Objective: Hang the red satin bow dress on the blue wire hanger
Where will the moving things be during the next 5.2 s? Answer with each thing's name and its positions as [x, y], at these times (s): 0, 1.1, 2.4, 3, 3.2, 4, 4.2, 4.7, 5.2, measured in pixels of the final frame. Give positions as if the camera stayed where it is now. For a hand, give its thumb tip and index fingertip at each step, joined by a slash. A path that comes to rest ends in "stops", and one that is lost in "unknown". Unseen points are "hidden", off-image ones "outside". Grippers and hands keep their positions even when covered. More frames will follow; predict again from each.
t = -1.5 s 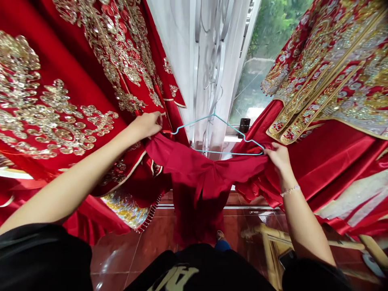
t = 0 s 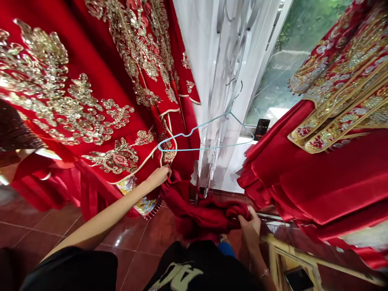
red satin bow dress: [203, 217] [202, 230] [201, 228] [200, 226] [200, 219] [209, 229] [207, 233] [211, 225] [226, 203]
left hand: [165, 175]/[171, 178] [175, 194]/[178, 196] [178, 204]/[179, 205] [201, 209]/[200, 199] [213, 218]/[214, 211] [210, 208]/[215, 202] [213, 215]/[218, 207] [183, 212]/[184, 195] [182, 220]/[183, 197]
right hand: [239, 214]/[241, 213] [231, 225]/[233, 226] [231, 223]/[236, 221] [226, 215]/[232, 209] [220, 216]/[227, 208] [235, 218]/[230, 211] [214, 216]/[210, 218] [244, 196]/[242, 185] [267, 143]/[269, 134]

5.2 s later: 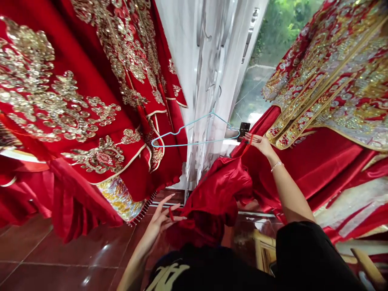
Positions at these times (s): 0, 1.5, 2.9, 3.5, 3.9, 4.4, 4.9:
red satin bow dress: [211, 198] [185, 203] [190, 197] [186, 193] [189, 192] [195, 193] [197, 194]
blue wire hanger: [206, 131] [215, 138] [211, 136] [212, 134] [213, 134] [213, 134] [210, 133]
left hand: [168, 217]/[170, 196] [141, 128]/[145, 126] [154, 168]/[153, 166] [169, 124]/[164, 116] [170, 140]/[179, 129] [177, 137]/[178, 132] [174, 139]/[175, 123]
right hand: [245, 143]/[246, 135] [256, 142]/[249, 141] [247, 145]/[241, 143] [246, 144]/[241, 142] [247, 145]/[242, 141] [234, 178]/[232, 174] [237, 185]/[237, 184]

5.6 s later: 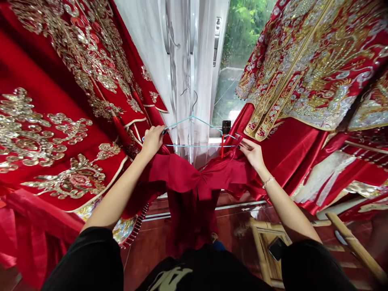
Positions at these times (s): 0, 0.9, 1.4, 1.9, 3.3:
red satin bow dress: [194, 190] [191, 189] [188, 186] [189, 181] [195, 181]
left hand: [162, 135]/[168, 131] [152, 173]/[157, 170] [144, 147]/[133, 152] [167, 106]/[169, 111] [171, 130]/[181, 127]
right hand: [239, 147]/[238, 139] [231, 146]/[229, 139] [230, 136]/[219, 130] [230, 141]/[218, 133] [243, 136]/[240, 141]

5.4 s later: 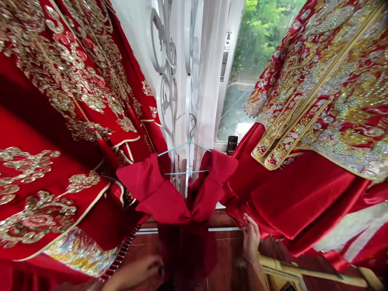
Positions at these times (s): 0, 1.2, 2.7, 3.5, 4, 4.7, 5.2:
red satin bow dress: [185, 212] [185, 212] [185, 211] [185, 214] [187, 211] [190, 260] [192, 257]
right hand: [250, 221]/[247, 218] [221, 173]/[219, 152] [227, 172]/[226, 156] [231, 169]/[229, 171] [243, 188]/[248, 191] [219, 239]/[222, 233] [215, 246]/[219, 243]

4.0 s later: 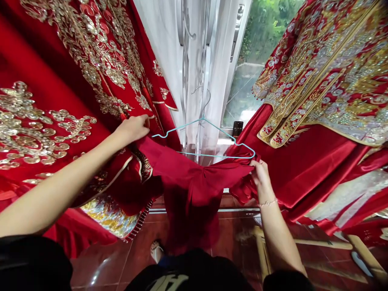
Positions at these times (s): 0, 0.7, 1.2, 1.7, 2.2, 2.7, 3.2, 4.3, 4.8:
red satin bow dress: [195, 186] [198, 228] [199, 225] [196, 220] [198, 218] [191, 227] [189, 228] [198, 209] [187, 205]
blue wire hanger: [203, 140] [203, 140] [203, 140] [203, 140] [203, 140] [203, 140] [203, 140] [202, 137] [212, 141]
left hand: [145, 128]/[146, 127] [150, 238]/[153, 241] [175, 225]/[174, 228] [207, 207]/[205, 203] [184, 191]/[180, 198] [204, 204]/[202, 217] [205, 208]/[202, 221] [163, 207]/[172, 194] [145, 149]/[144, 121]
right hand: [248, 162]/[253, 165] [227, 204]/[229, 200] [224, 207]/[227, 205] [217, 201]/[218, 195] [224, 203]/[224, 199] [211, 197]/[206, 191] [207, 205]/[201, 197] [237, 153]/[231, 151] [251, 144]/[246, 142]

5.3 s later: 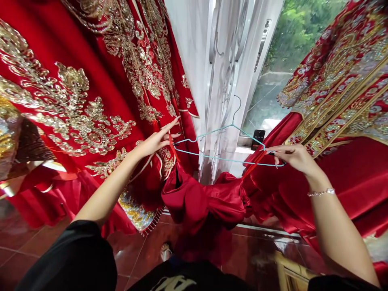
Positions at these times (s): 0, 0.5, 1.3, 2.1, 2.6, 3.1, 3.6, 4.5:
red satin bow dress: [205, 209] [204, 208] [207, 209] [210, 211] [210, 210] [207, 208] [211, 199] [209, 197]
blue wire hanger: [230, 146] [224, 147] [219, 143] [219, 143] [219, 143] [219, 143] [219, 143] [223, 144]
left hand: [174, 145]/[179, 122] [189, 142]/[200, 123] [178, 205]/[172, 209] [169, 202]/[172, 202] [160, 190]/[172, 183] [156, 171]/[151, 173] [161, 156]/[156, 157] [189, 142]/[194, 134]
right hand: [270, 152]/[264, 150] [260, 156]/[254, 156] [243, 190]/[241, 189] [258, 190]/[256, 189] [267, 192]/[269, 180] [264, 184]/[288, 171] [262, 161]/[280, 127] [264, 157]/[259, 155]

